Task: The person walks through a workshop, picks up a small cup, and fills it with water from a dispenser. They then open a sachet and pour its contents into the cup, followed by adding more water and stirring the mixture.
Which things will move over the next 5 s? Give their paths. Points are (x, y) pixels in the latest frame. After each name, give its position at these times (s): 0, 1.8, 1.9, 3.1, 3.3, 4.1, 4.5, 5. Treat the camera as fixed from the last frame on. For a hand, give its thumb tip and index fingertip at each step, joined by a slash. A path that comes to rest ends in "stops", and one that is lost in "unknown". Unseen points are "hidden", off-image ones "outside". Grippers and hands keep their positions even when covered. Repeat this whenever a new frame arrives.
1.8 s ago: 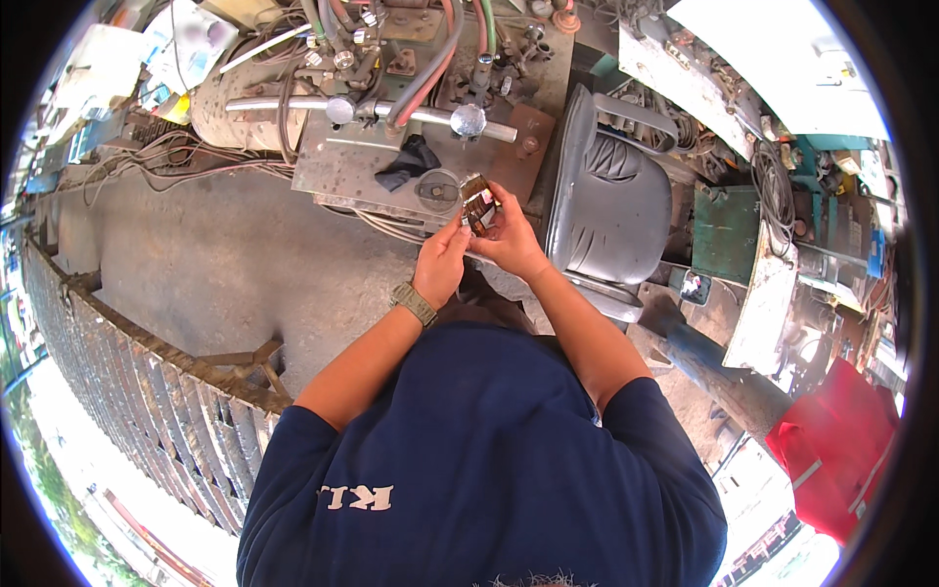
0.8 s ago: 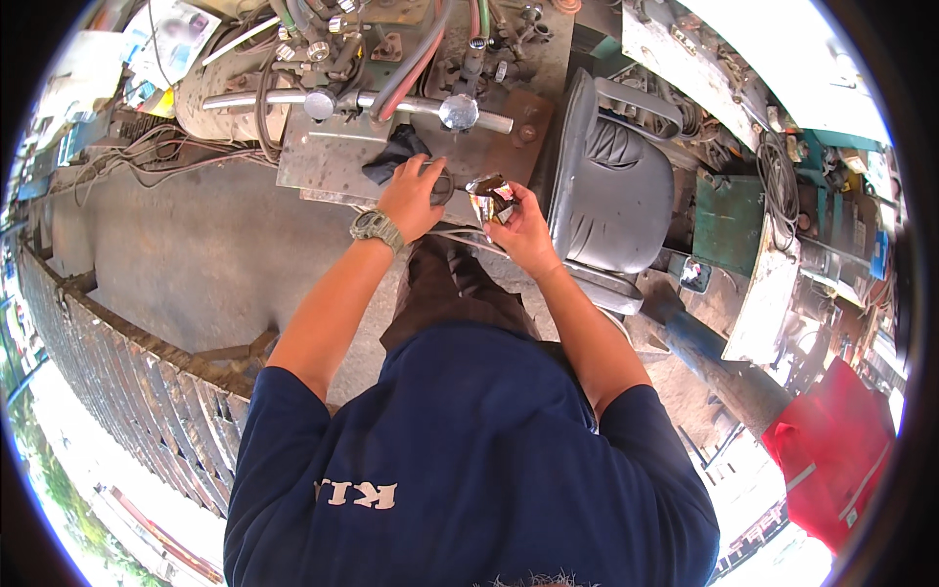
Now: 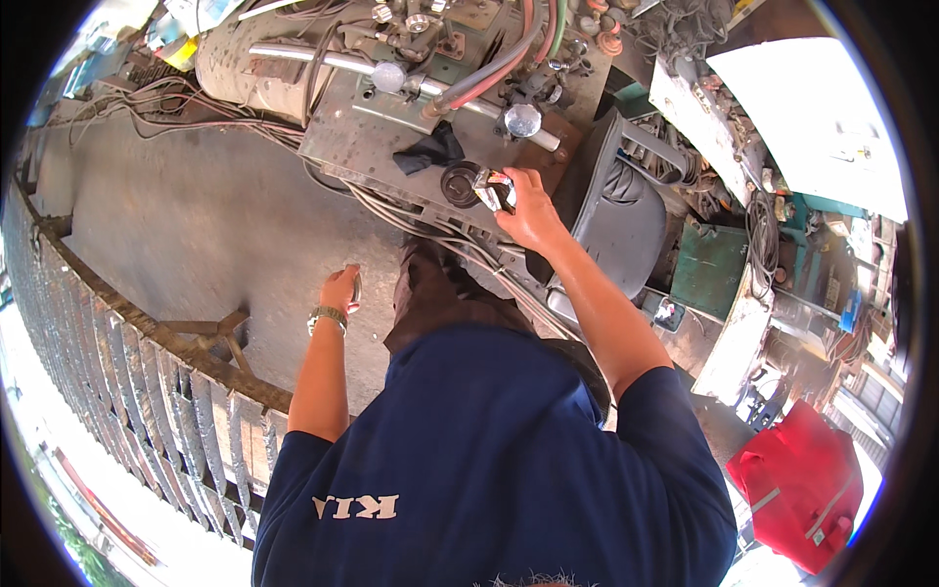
round cup lid: (355, 291) (457, 258) (456, 256) (466, 240) (464, 240) (411, 226) (365, 170) (368, 154)
printed foil sachet: (494, 189) (476, 188) (477, 186) (476, 182) (475, 183) (503, 190) (519, 225) (522, 230)
left hand: (358, 265)/(353, 272) (457, 256)/(454, 217) (462, 252)/(460, 211) (458, 226)/(469, 209) (463, 228)/(470, 208) (387, 212)/(417, 208) (352, 151)/(363, 159) (361, 137)/(360, 143)
right hand: (502, 213)/(509, 170) (481, 181)/(477, 167) (481, 179)/(479, 166) (492, 192)/(503, 177) (482, 184)/(504, 176) (517, 208)/(516, 200) (526, 238)/(525, 228) (531, 244)/(530, 234)

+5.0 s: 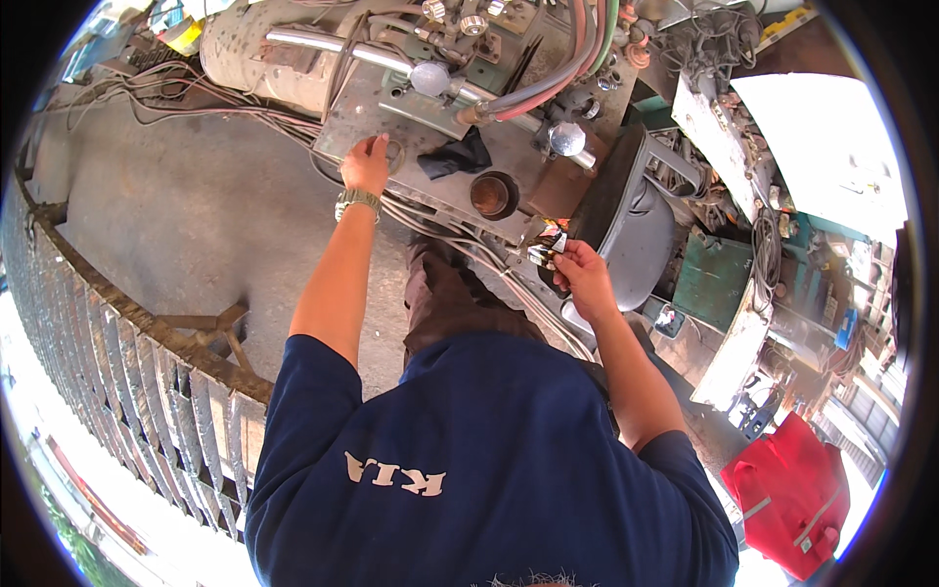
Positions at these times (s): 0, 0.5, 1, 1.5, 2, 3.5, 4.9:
dark plastic cup: (493, 195) (493, 195) (493, 195) (493, 195) (509, 195) (106, 56) (126, 16)
printed foil sachet: (546, 242) (506, 258) (455, 267) (323, 330) (253, 335) (74, 202) hidden
left hand: (382, 135)/(378, 141) (476, 288)/(468, 232) (486, 282)/(469, 241) (344, 325)/(325, 309) (268, 331)/(265, 322) (78, 191)/(80, 193) unknown
right hand: (555, 257)/(553, 246) (514, 272)/(511, 266) (470, 280)/(463, 274) (476, 232)/(524, 174) (482, 204)/(535, 185) (98, 73)/(110, 38) (116, 28)/(131, 3)

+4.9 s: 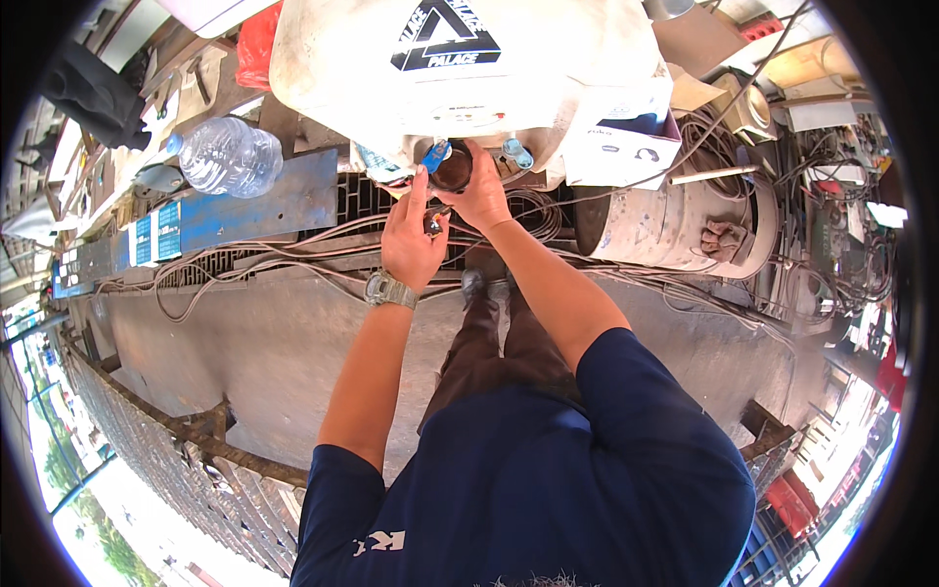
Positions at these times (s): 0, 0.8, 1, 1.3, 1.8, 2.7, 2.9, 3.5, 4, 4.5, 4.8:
printed foil sachet: (436, 220) (438, 210) (438, 211) (438, 211) (439, 212) (417, 200) (416, 197) (403, 189) (390, 178) stops
left hand: (442, 215)/(420, 165) (454, 214)/(426, 164) (453, 215)/(425, 166) (455, 219)/(426, 170) (456, 218)/(426, 167) (442, 213)/(426, 181) (441, 203)/(425, 173) (434, 195)/(419, 170) (421, 173)/(416, 164) (417, 164)/(415, 163) (414, 165)/(416, 167)

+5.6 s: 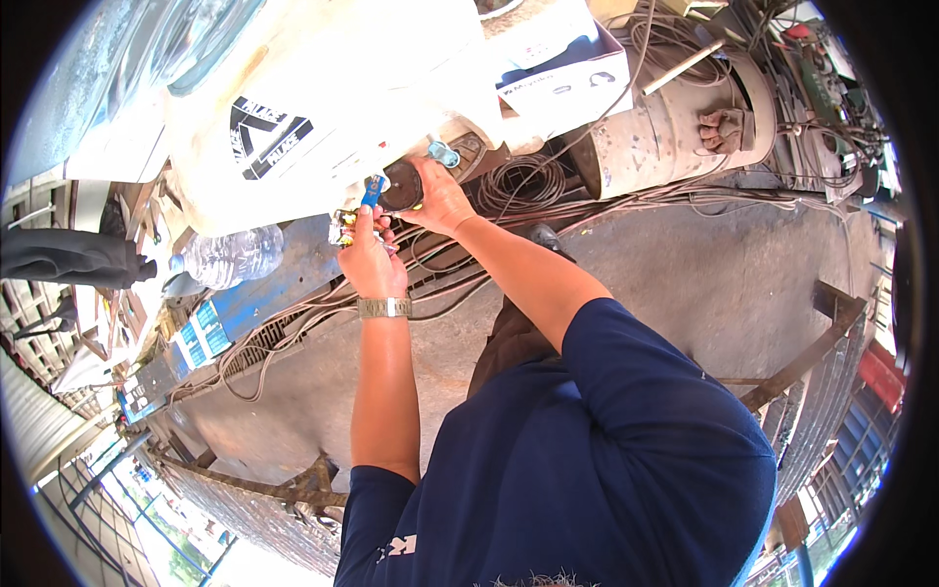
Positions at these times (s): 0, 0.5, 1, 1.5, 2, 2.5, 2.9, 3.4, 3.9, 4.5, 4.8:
dark plastic cup: (401, 185) (401, 187) (418, 197) (581, 264) (793, 328) (846, 307) (867, 244) (855, 182) (849, 167) (864, 170) (864, 170)
printed foil sachet: (345, 226) (342, 265) (380, 309) (437, 297) (620, 247) (742, 227) (822, 216) (860, 206) (860, 184) stops
left hand: (365, 208)/(371, 209) (357, 247)/(359, 243) (396, 297)/(396, 291) (448, 288)/(444, 281) (637, 242)/(630, 236) (746, 234)/(744, 226) (824, 220)/(822, 215) (861, 206)/(859, 199) (861, 180)/(858, 177) (866, 184)/(864, 181) (861, 182)/(858, 185)
right hand: (402, 214)/(412, 160) (399, 215)/(409, 161) (421, 227)/(431, 170) (567, 307)/(603, 233) (774, 349)/(809, 323) (837, 310)/(853, 310) (862, 244)/(872, 250) (852, 187)/(860, 182) (847, 175)/(852, 164) (866, 185)/(863, 184) (868, 191)/(865, 191)

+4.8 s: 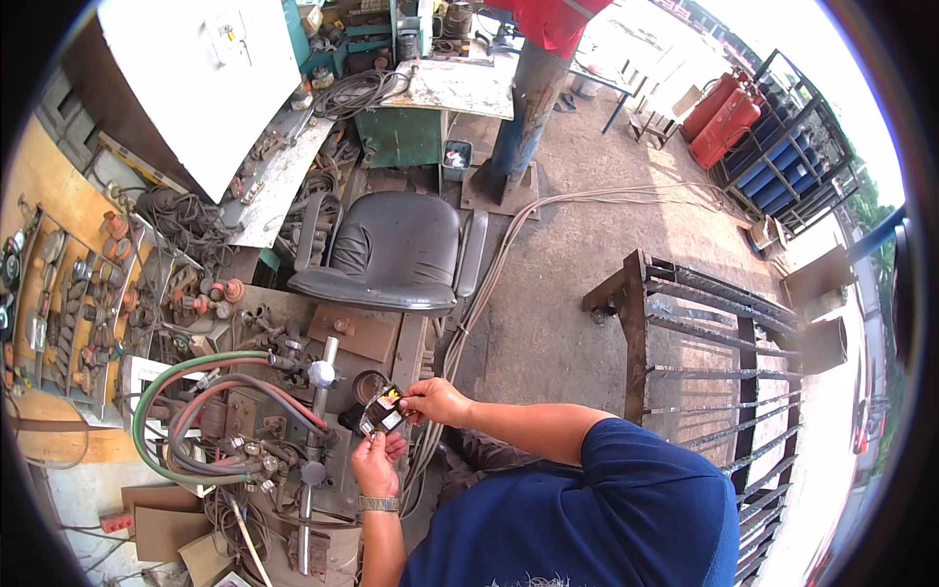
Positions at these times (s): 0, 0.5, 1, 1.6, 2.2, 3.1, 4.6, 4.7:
printed foil sachet: (383, 411) (390, 415) (396, 425) (403, 433) (415, 444) (404, 446) stops
left hand: (377, 432)/(386, 430) (369, 422)/(373, 413) (365, 433)/(364, 416) (376, 440)/(377, 430) (388, 454)/(391, 448) (379, 454)/(381, 448) stops
right hand: (400, 401)/(401, 407) (402, 399)/(394, 391) (403, 401)/(390, 404) (405, 407)/(393, 400) (418, 421)/(410, 427) (408, 426)/(399, 426) stops

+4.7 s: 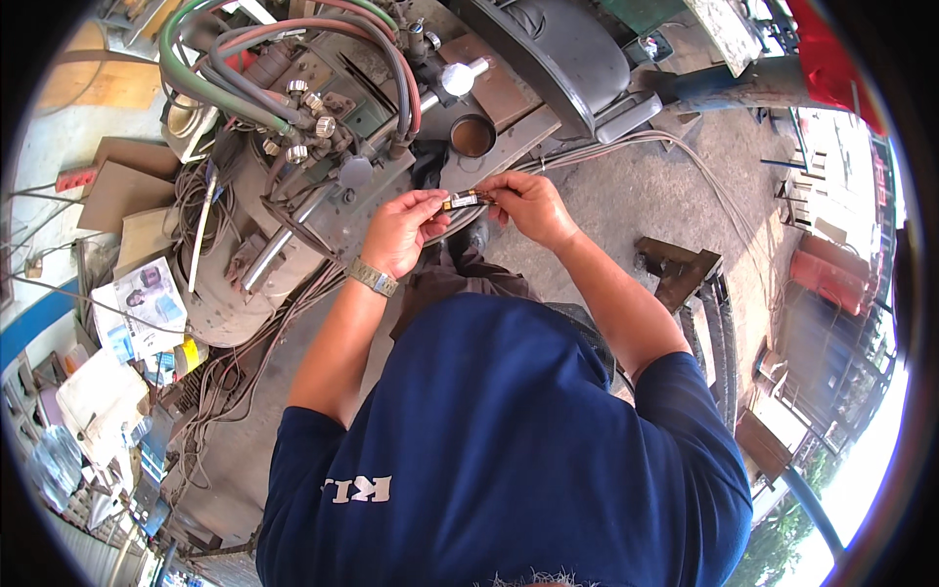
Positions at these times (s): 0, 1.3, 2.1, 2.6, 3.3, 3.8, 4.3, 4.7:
printed foil sachet: (465, 200) (475, 198) (478, 197) (470, 134) (475, 124) (475, 126) (480, 121) (474, 129)
left hand: (433, 199)/(442, 193) (463, 207)/(462, 205) (453, 205)/(459, 201) (361, 334)/(361, 330) (384, 335)/(383, 331) (387, 362)/(388, 360) (381, 353)/(382, 349) (378, 356)/(379, 353)
right hand: (493, 192)/(479, 189) (495, 194)/(491, 187) (504, 191)/(503, 191) (480, 128)/(485, 124) stops

